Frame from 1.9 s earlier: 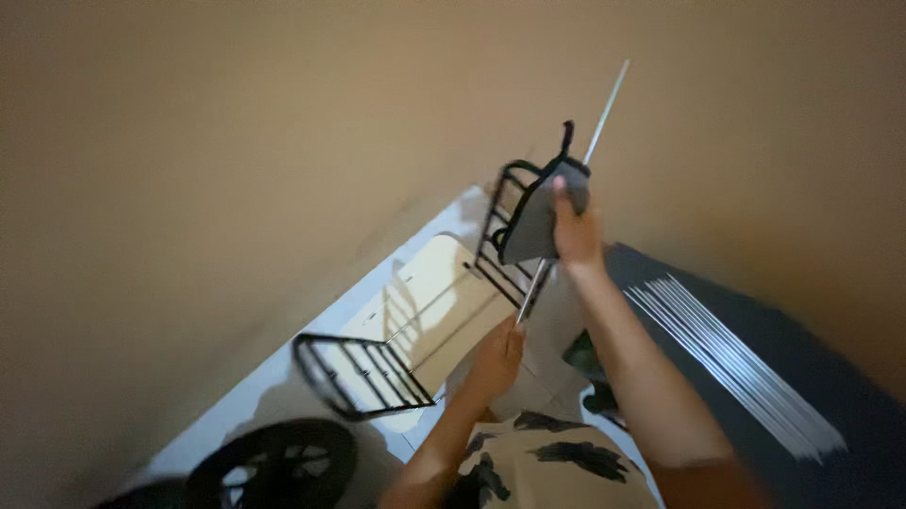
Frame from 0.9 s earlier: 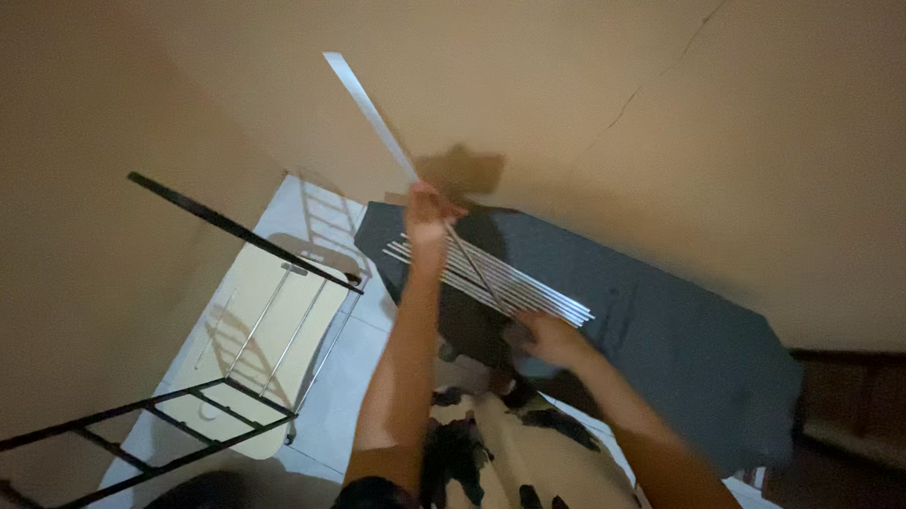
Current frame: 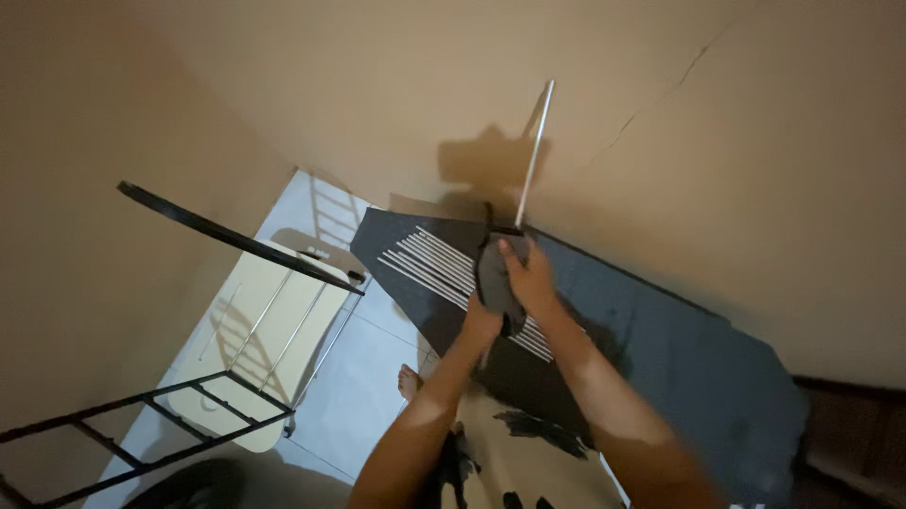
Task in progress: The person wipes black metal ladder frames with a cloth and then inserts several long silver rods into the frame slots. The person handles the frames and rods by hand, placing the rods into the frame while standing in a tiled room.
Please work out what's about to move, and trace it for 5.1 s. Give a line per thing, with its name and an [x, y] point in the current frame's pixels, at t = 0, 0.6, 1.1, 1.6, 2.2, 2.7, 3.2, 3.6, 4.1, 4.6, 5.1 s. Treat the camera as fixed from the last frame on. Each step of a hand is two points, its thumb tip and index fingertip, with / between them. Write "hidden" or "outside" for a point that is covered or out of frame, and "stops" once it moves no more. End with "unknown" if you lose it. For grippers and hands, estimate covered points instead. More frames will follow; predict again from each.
gray cloth with black trim: [498, 279] [534, 331] [538, 342] [545, 356] [532, 350] [426, 412] [395, 369] [343, 375] [319, 378] [340, 389] [407, 394]
black ladder frame: [156, 428] [156, 428] [156, 428] [156, 428] [156, 428] [156, 428] [156, 428] [156, 428] outside outside outside
black ladder frame: [241, 240] [241, 240] [241, 240] [241, 240] [241, 240] [241, 240] [264, 299] [131, 346] [62, 393] [11, 420] [80, 407]
long silver rod: [518, 226] [447, 229] [502, 275] [512, 290] [510, 288] hidden hidden hidden hidden hidden hidden
long silver rod: [328, 349] [328, 349] [328, 349] [328, 349] [328, 349] [328, 349] [328, 349] [328, 349] [221, 496] outside outside
long silver rod: [260, 320] [260, 320] [260, 320] [260, 320] [260, 320] [260, 320] [260, 320] [260, 320] [136, 458] [146, 495] outside
long silver rod: [292, 336] [292, 336] [292, 336] [292, 336] [292, 336] [292, 336] [292, 336] [292, 336] [261, 459] [286, 493] [294, 505]
left hand: [505, 287]/[508, 289] [410, 192]/[419, 191] [463, 239]/[479, 234] [499, 290]/[494, 273] [478, 297]/[473, 272] [355, 404]/[345, 395] [354, 440]/[331, 436] [373, 390]/[363, 388] [399, 402]/[401, 398] [420, 426]/[426, 425] [372, 406]/[377, 406]
right hand: [503, 240]/[525, 230] [534, 313]/[533, 296] [523, 299]/[533, 293] [519, 315]/[535, 303] [508, 308]/[512, 282] [387, 379]/[394, 364] [374, 337]/[389, 330] [311, 352]/[333, 349] [280, 370]/[301, 359] [298, 380]/[314, 372] [369, 381]/[371, 371]

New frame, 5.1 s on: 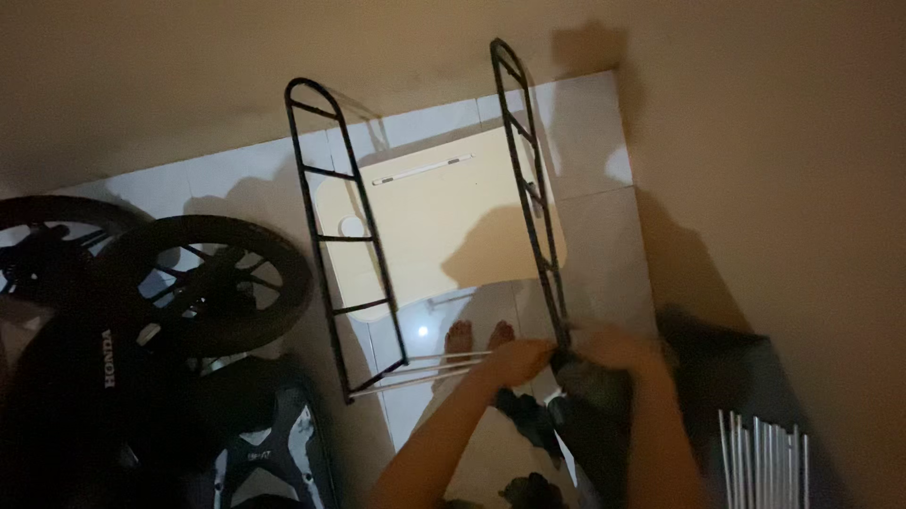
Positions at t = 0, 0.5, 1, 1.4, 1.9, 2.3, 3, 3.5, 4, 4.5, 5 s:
gray cloth with black trim: [592, 385] [554, 350] [553, 347] [552, 337] [547, 340] [545, 337] [557, 315] [549, 312] [576, 344] [567, 428] outside
black ladder frame: [341, 240] [351, 246] [360, 248] [361, 247] [370, 250] [379, 242] [386, 249] [377, 251] [390, 277] [662, 207] [662, 207]
black ladder frame: [529, 191] [528, 190] [540, 186] [548, 187] [559, 192] [569, 199] [562, 208] [566, 211] [600, 256] [708, 222] [708, 222]
long silver rod: [450, 376] [449, 355] [438, 330] [439, 333] [463, 298] [463, 298] [553, 253] [520, 322] [577, 321] [604, 357] [633, 385]
long silver rod: [453, 369] [443, 365] [480, 358] [508, 353] [505, 352] [510, 349] [509, 362] [490, 358] hidden hidden hidden
left hand: [552, 355]/[548, 354] [549, 309]/[546, 303] [547, 319]/[546, 311] [541, 306]/[536, 300] [543, 308]/[538, 302] [549, 304]/[546, 298] [557, 249]/[551, 248] [516, 262]/[523, 258] [578, 313]/[587, 286] [623, 280]/[643, 291] [630, 214]/[647, 226]
right hand: [576, 338]/[575, 326] [558, 294]/[556, 299] [555, 290]/[556, 295] [561, 278]/[558, 287] [558, 289]/[557, 288] [563, 284]/[570, 295] [560, 266]/[573, 273] [541, 272]/[559, 256] [616, 312]/[598, 284] [587, 401]/[589, 373] outside/[635, 475]

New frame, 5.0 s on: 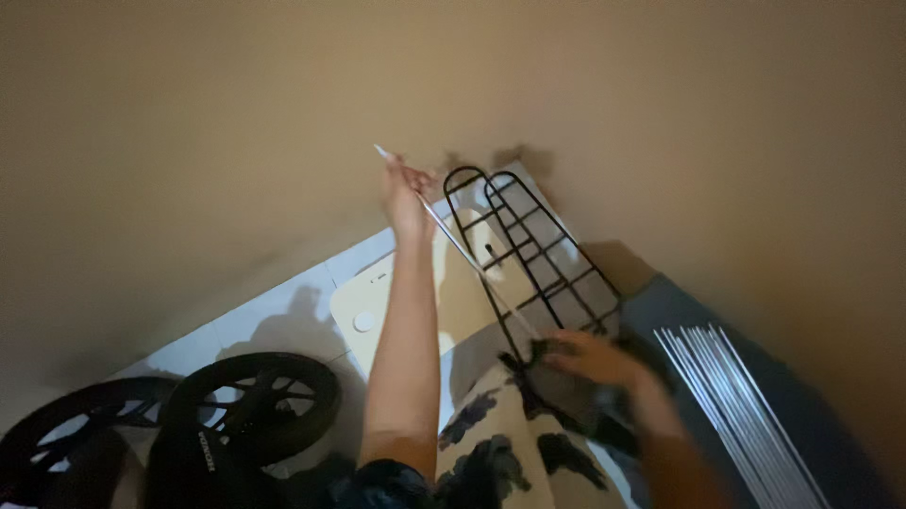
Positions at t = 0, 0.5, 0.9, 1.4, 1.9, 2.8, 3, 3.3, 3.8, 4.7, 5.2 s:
gray cloth with black trim: [569, 389] [503, 248] [560, 209] [562, 283] [660, 383] [646, 350] [638, 347] [641, 332] [495, 298] [499, 280] [474, 185]
black ladder frame: [498, 262] [498, 262] [498, 262] [498, 262] [498, 262] [498, 262] [498, 262] [498, 262] [498, 262] [498, 262] [500, 208]
black ladder frame: [552, 252] [552, 252] [552, 252] [552, 252] [552, 252] [552, 252] [552, 252] [552, 252] [552, 252] [552, 252] [529, 135]
long silver rod: [464, 252] [499, 243] [574, 182] [585, 231] [583, 239] [610, 283] [612, 282] [618, 283] hidden hidden hidden
left hand: [388, 157]/[408, 161] [496, 176]/[507, 153] [503, 244]/[505, 250] [543, 220]/[554, 222] [546, 191]/[554, 197] [608, 287]/[611, 271] [612, 286]/[616, 268] [617, 269]/[622, 251] [479, 238]/[479, 224] [479, 287]/[477, 282] [484, 236]/[482, 228]
right hand: [553, 358]/[548, 338] [516, 216]/[507, 190] [595, 168]/[591, 167] [573, 249]/[577, 240] [645, 335]/[649, 327] [637, 311]/[635, 292] [639, 313]/[635, 289] [643, 311]/[640, 276] [497, 262]/[499, 251] [515, 253]/[522, 259] [504, 152]/[499, 153]

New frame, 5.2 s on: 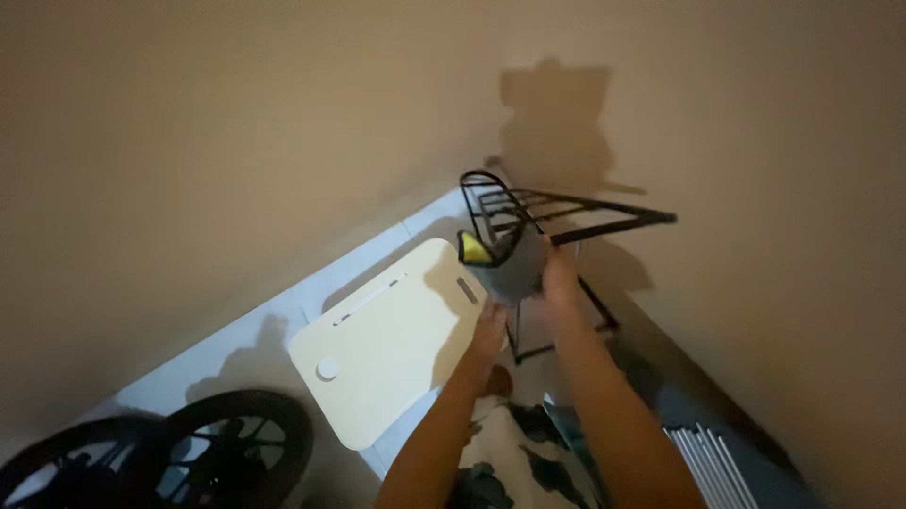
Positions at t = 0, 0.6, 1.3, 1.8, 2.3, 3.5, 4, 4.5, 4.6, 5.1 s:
gray cloth with black trim: [507, 263] [505, 303] [397, 416] [457, 434] [352, 387] [364, 379] [361, 395] [414, 412] [422, 411] [425, 311]
black ladder frame: [531, 290] [467, 435] [334, 439] [297, 419] [286, 418] [285, 423] [295, 430] [301, 425] [313, 420] [361, 417]
black ladder frame: [573, 216] [611, 321] [399, 299] [399, 295] [390, 302] [387, 319] [379, 324] [393, 315] [410, 315] [429, 330]
long silver rod: hidden hidden [407, 343] [401, 317] [421, 324] [437, 341] [455, 350] [421, 335] [427, 334] [433, 405]
long silver rod: hidden [499, 438] [421, 398] [384, 379] [396, 365] [387, 383] [391, 380] [386, 391] [396, 387] [453, 407]
left hand: [503, 303]/[500, 290] [446, 338]/[457, 342] [302, 411]/[256, 377] [271, 419]/[293, 416] [292, 416]/[305, 417] [281, 414]/[298, 416] [283, 416]/[302, 416] [271, 413]/[293, 419] [281, 409]/[304, 415] [396, 411]/[411, 399]
right hand: [547, 237]/[538, 231] [539, 283]/[517, 276] [406, 355]/[395, 356] [426, 381]/[435, 377] [316, 422]/[317, 414] [301, 424]/[325, 410] [306, 433]/[305, 422] [348, 394]/[359, 396] [366, 368]/[374, 371] [464, 242]/[440, 242]

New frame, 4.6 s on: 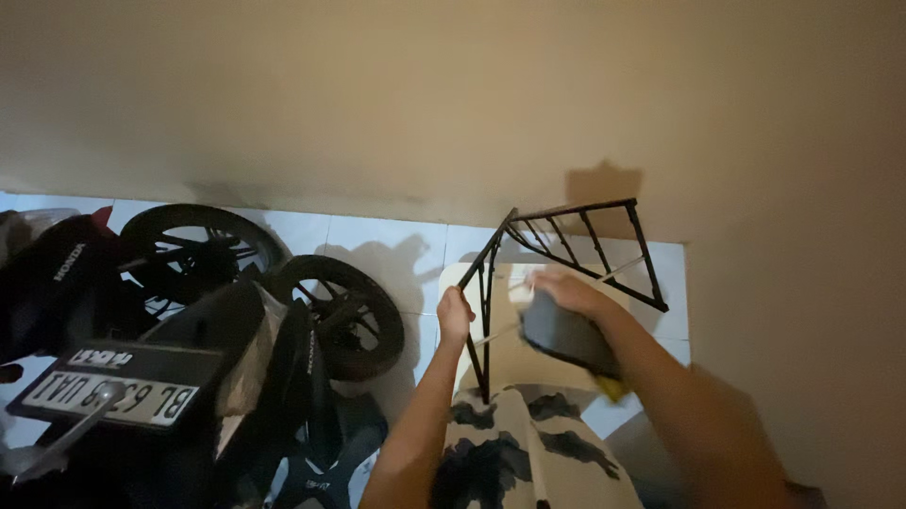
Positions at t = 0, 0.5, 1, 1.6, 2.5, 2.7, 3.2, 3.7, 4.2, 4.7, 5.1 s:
gray cloth with black trim: [566, 334] [616, 240] [652, 265] [642, 281] [681, 323] [714, 363] [723, 391] outside [729, 451] [716, 456] [715, 456]
black ladder frame: [481, 300] [540, 290] [596, 148] stops
black ladder frame: [595, 246] [634, 240] [644, 192] stops
long silver rod: [587, 280] [581, 334] [602, 337] [632, 308] [665, 337] [740, 361] [791, 366] [776, 386] [763, 411] stops
long silver rod: [545, 311] [613, 325] hidden hidden hidden hidden hidden hidden hidden hidden hidden
left hand: [452, 288]/[465, 302] [565, 307]/[575, 309] [616, 324]/[621, 340] [634, 316]/[635, 328] [649, 344]/[635, 356] [635, 351]/[625, 363] [682, 391]/[690, 384] [745, 376]/[758, 380] [740, 401]/[750, 399] [756, 386]/[767, 389] [744, 387]/[757, 385]
right hand: [536, 278]/[535, 288] [684, 188]/[655, 187] [716, 249]/[683, 242] [672, 278]/[656, 278] [715, 316]/[703, 335] [770, 346]/[737, 353] [732, 393]/[744, 404] outside [772, 431]/[801, 427] [767, 445]/[797, 439] [758, 445]/[786, 445]

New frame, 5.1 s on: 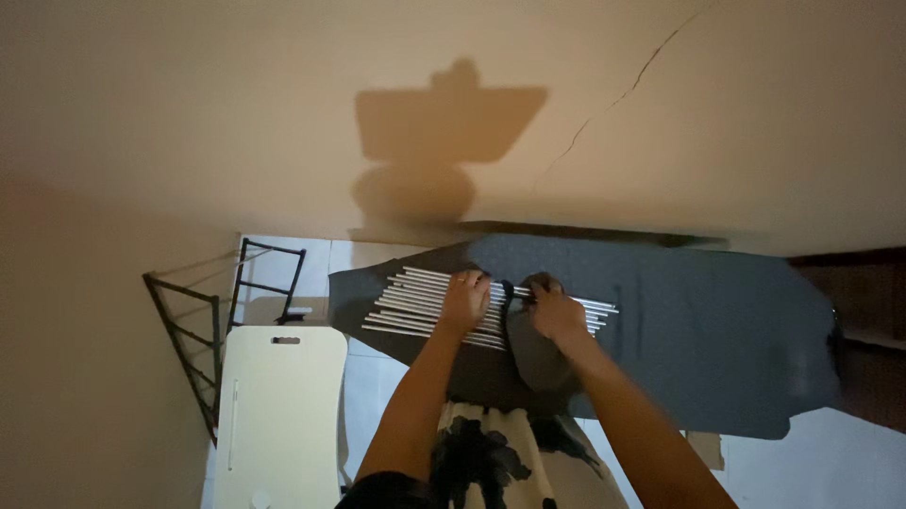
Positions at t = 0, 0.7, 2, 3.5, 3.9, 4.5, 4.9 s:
gray cloth with black trim: [535, 344] [517, 334] [360, 368] outside outside outside outside
black ladder frame: [190, 346] [190, 346] [190, 346] outside outside outside outside
black ladder frame: [265, 286] [265, 286] [265, 286] [206, 377] [216, 465] [295, 394] [343, 344]
long silver rod: hidden hidden hidden [230, 411] outside outside [284, 454]
left hand: [488, 292]/[489, 281] [479, 293]/[475, 276] [332, 396]/[329, 393] outside/[257, 507] outside outside outside
right hand: [533, 309]/[537, 285] [509, 304]/[512, 283] [331, 345]/[329, 321] [310, 491]/[283, 464] outside outside outside/[249, 500]

